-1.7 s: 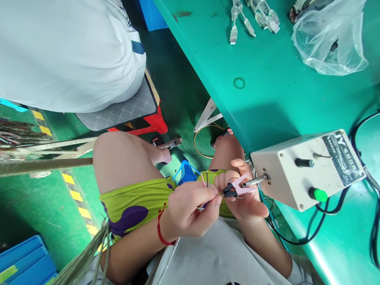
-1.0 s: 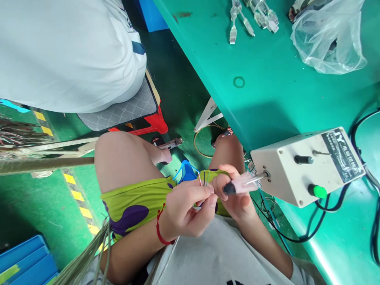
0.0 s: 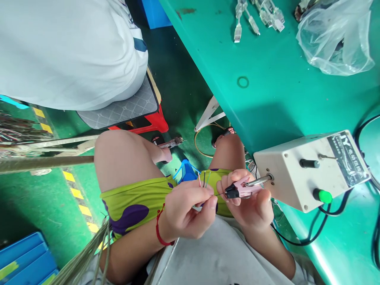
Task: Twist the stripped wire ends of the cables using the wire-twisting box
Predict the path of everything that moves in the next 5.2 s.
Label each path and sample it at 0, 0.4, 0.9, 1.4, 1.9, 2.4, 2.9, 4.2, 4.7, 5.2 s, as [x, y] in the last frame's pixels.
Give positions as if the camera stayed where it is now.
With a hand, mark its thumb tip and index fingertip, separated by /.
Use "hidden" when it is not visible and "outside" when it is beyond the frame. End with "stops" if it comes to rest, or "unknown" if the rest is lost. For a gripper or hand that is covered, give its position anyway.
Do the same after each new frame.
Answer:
grey cable with stripped wire ends: [203, 188] [208, 188] [210, 188] [209, 187] [208, 188] [200, 194] [201, 192] [210, 188] [211, 188] [199, 189]
left hand: [213, 198]/[217, 199] [219, 197]/[219, 197] [220, 196]/[221, 198] [219, 195]/[220, 197] [219, 198]/[219, 200] [212, 204]/[213, 203] [213, 202]/[213, 201] [221, 197]/[222, 199] [219, 199]/[221, 197] [206, 207]/[210, 200]
right hand: [268, 190]/[232, 181] [256, 184]/[234, 179] [236, 206]/[228, 180] [223, 196]/[220, 198] [221, 215]/[213, 186] [233, 217]/[217, 177] [256, 204]/[240, 160] [244, 216]/[229, 158] [214, 218]/[212, 163] [215, 225]/[205, 190]

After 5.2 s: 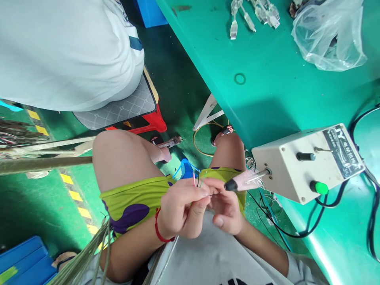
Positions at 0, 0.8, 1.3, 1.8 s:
grey cable with stripped wire ends: [198, 185] [221, 214] [223, 216] [214, 197]
left hand: [206, 202]/[210, 195] [222, 237]/[228, 233] [217, 239]/[226, 231] [211, 215]/[215, 212]
right hand: [215, 220]/[205, 186] [231, 225]/[227, 227] [231, 217]/[227, 220] [219, 218]/[213, 214]

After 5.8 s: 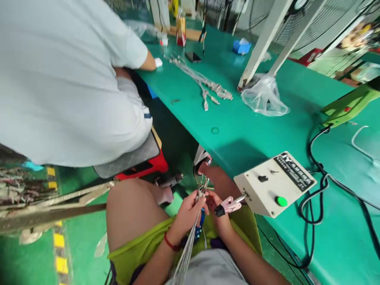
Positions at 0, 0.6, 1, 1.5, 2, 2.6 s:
bundle of grey cables: [194, 222] [195, 253] [196, 256] [197, 255] [187, 235] hidden
grey cable with stripped wire ends: hidden hidden hidden [197, 204] [184, 201] [198, 220]
left hand: [207, 197]/[208, 200] [212, 214]/[212, 218] [202, 207]/[204, 203] [200, 205]/[202, 209] [186, 201]/[189, 203] [196, 217]/[199, 227]

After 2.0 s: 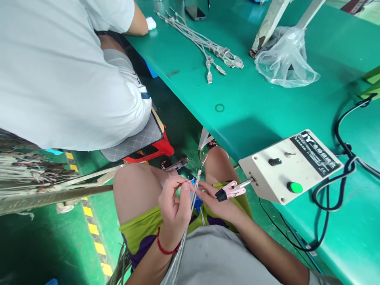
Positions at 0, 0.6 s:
grey cable with stripped wire ends: [185, 184] [199, 203]
left hand: [187, 184]/[191, 186] [196, 201]/[200, 210]
right hand: [196, 191]/[199, 192] [212, 228]/[214, 244]

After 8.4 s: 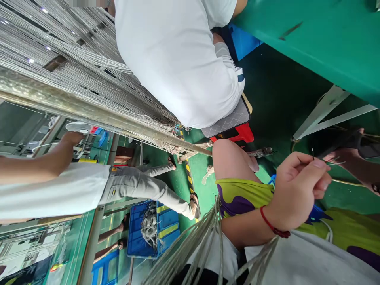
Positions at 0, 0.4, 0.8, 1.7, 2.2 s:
grey cable with stripped wire ends: hidden [309, 162] [376, 200] outside outside

